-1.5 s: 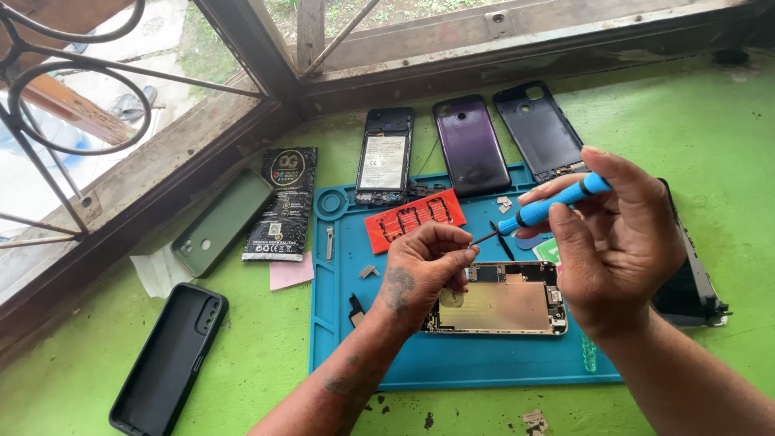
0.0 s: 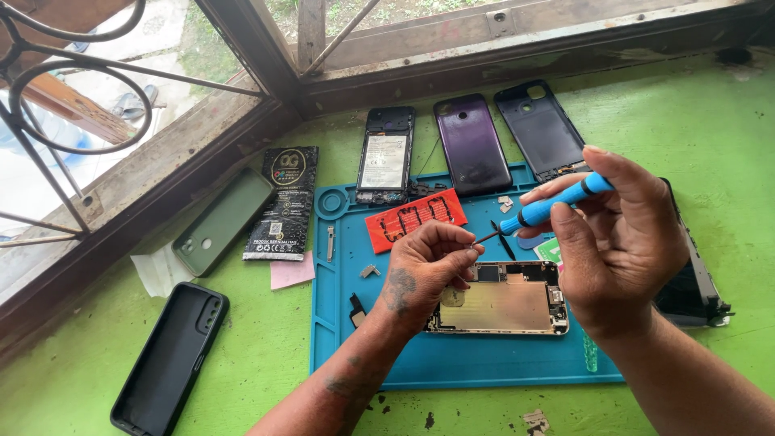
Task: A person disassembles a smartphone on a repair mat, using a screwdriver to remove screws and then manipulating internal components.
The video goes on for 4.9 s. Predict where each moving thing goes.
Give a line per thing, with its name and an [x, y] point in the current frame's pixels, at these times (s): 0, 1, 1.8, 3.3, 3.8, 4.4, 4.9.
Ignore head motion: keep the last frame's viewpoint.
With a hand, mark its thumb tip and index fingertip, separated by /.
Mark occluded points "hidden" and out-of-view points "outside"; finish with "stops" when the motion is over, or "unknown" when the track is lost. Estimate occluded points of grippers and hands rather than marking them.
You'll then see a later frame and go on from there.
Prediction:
blue precision screwdriver: [547, 208] [549, 207] [545, 209] [541, 215] [541, 215] [548, 213] [563, 199]
left hand: [475, 251]/[472, 242] [477, 252]/[473, 243] [478, 252]/[473, 243] [477, 253]/[469, 232] [477, 255]/[470, 231] [467, 251]/[467, 240] [459, 248]/[465, 236]
right hand: [559, 201]/[587, 157] [559, 199]/[588, 159] [555, 202]/[581, 160] [549, 209]/[572, 171] [548, 211]/[572, 169] [558, 206]/[586, 166] [583, 189]/[617, 140]

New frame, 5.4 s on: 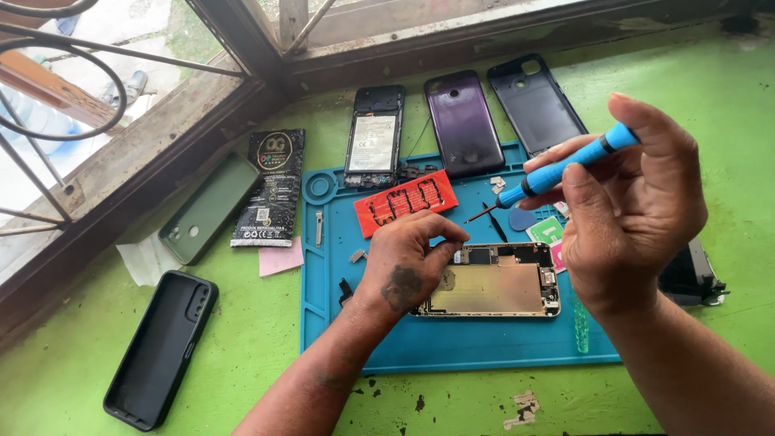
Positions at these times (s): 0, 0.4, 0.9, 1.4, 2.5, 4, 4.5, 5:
left hand: [458, 243]/[465, 238] [453, 247]/[458, 246] [464, 249]/[462, 251] [460, 246]/[458, 251] [456, 248]/[457, 246] [457, 252]/[456, 253] [451, 254]/[450, 248] [466, 275]/[452, 243]
right hand: [575, 163]/[612, 107] [575, 161]/[611, 106] [569, 164]/[605, 108] [568, 166]/[608, 110] [566, 169]/[604, 111] [561, 174]/[597, 117] [565, 170]/[600, 116] [562, 166]/[594, 110]

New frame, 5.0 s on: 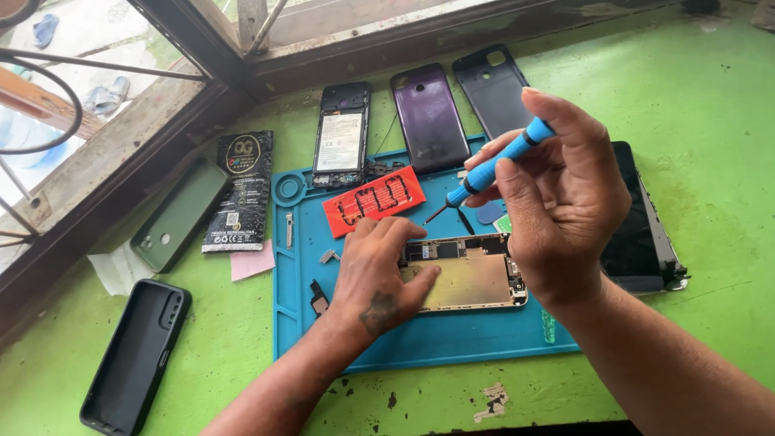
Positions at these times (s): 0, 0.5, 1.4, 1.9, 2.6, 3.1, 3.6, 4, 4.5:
blue precision screwdriver: [493, 168] [489, 153] [487, 157] [487, 158] [484, 157] [468, 175] [475, 165] [478, 162] [489, 160]
left hand: [435, 269]/[421, 239] [445, 296]/[429, 238] [446, 298]/[434, 246] [439, 284]/[425, 248] [432, 256]/[427, 241] [434, 234]/[423, 218] [425, 230]/[420, 233] [428, 237]/[419, 229] [439, 305]/[412, 228]
right hand: [506, 158]/[528, 101] [501, 137]/[506, 88] [496, 142]/[499, 92] [496, 143]/[499, 92] [496, 144]/[499, 93] [481, 164]/[487, 114] [486, 156]/[498, 101] [490, 150]/[502, 97] [501, 145]/[508, 91]

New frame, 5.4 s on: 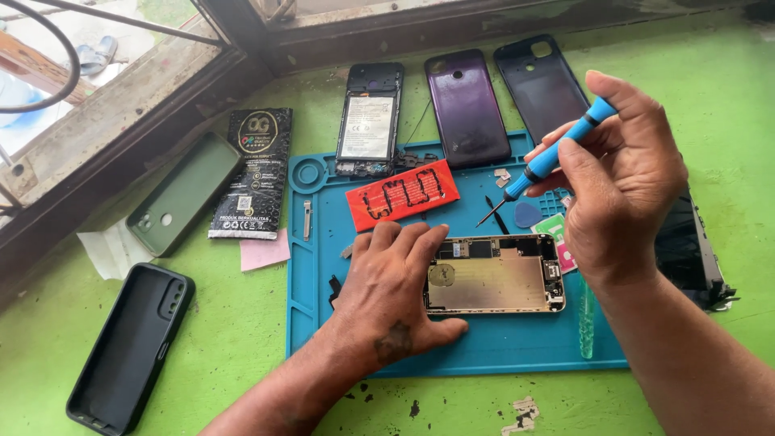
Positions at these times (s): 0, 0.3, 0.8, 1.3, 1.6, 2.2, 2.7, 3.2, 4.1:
blue precision screwdriver: [551, 157] [550, 159] [528, 180] [523, 186] [527, 182] [515, 191] [503, 202] [498, 205] [495, 206]
opened gold smartphone chassis: [488, 275] [488, 275] [488, 281] [487, 285] [485, 289] stops
right hand: [568, 143]/[585, 84] [569, 143]/[586, 82] [542, 164]/[553, 115] [535, 170]/[547, 119] [541, 165]/[551, 115] [527, 176]/[533, 126] [510, 190]/[515, 146] [502, 193]/[505, 153] [503, 194]/[500, 155]

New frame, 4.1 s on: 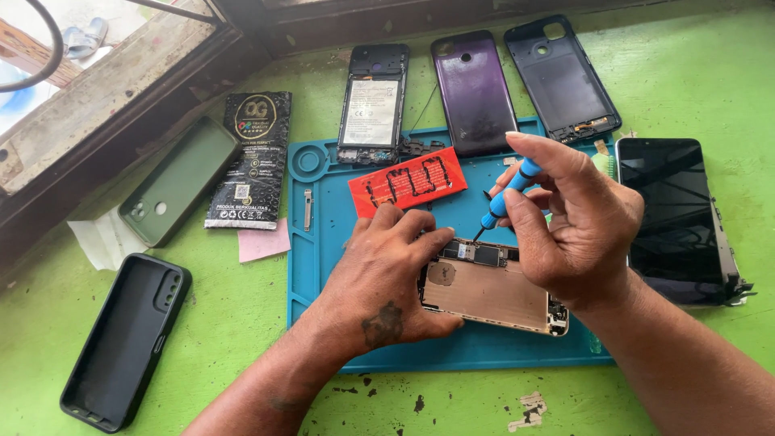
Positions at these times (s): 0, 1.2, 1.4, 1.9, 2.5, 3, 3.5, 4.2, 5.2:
blue precision screwdriver: [507, 196] [508, 197] [509, 197] [523, 189] [512, 196] [520, 191] [531, 190] [525, 192] [509, 197]
left hand: [456, 322]/[453, 237] [464, 327]/[469, 249] [464, 323]/[467, 250] [466, 320]/[454, 249] [465, 318]/[455, 248] [466, 304]/[452, 233] [482, 263]/[465, 231] [468, 250]/[461, 236] [471, 266]/[465, 250]
right hand: [516, 183]/[515, 142] [515, 186]/[515, 144] [516, 184]/[519, 142] [527, 175]/[540, 126] [517, 182]/[523, 139] [526, 177]/[537, 128] [541, 173]/[555, 123] [532, 177]/[543, 127] [514, 183]/[516, 142]

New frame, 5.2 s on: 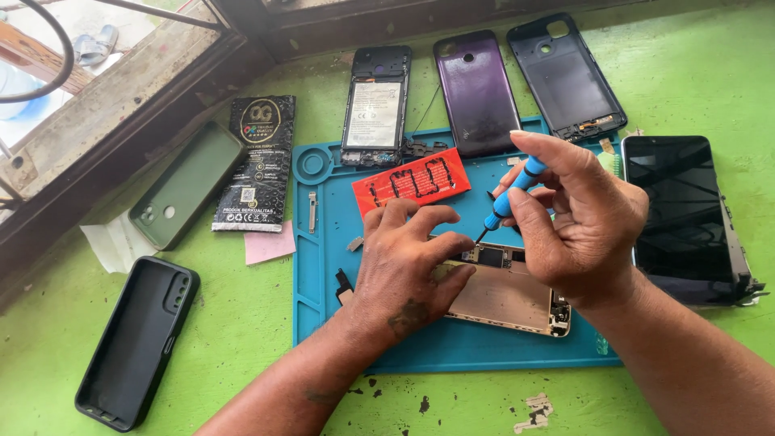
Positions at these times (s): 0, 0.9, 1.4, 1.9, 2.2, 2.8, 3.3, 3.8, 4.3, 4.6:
blue precision screwdriver: [511, 197] [511, 197] [530, 182] [540, 177] [547, 168] [546, 172] [547, 172] [549, 171] [574, 160] [592, 161]
left hand: [474, 266]/[468, 250] [475, 277]/[471, 252] [475, 278]/[471, 252] [471, 273]/[466, 253] [460, 257]/[456, 238] [484, 260]/[470, 244] [476, 253]/[464, 247] [471, 241]/[464, 239] [457, 233]/[458, 226] [455, 234]/[460, 228]
right hand: [516, 183]/[517, 142] [522, 180]/[517, 139] [539, 163]/[550, 116] [548, 157]/[564, 106] [561, 152]/[577, 90] [565, 154]/[582, 91] [567, 156]/[584, 90] [565, 158]/[589, 91] [601, 149]/[635, 71] [616, 148]/[666, 65]

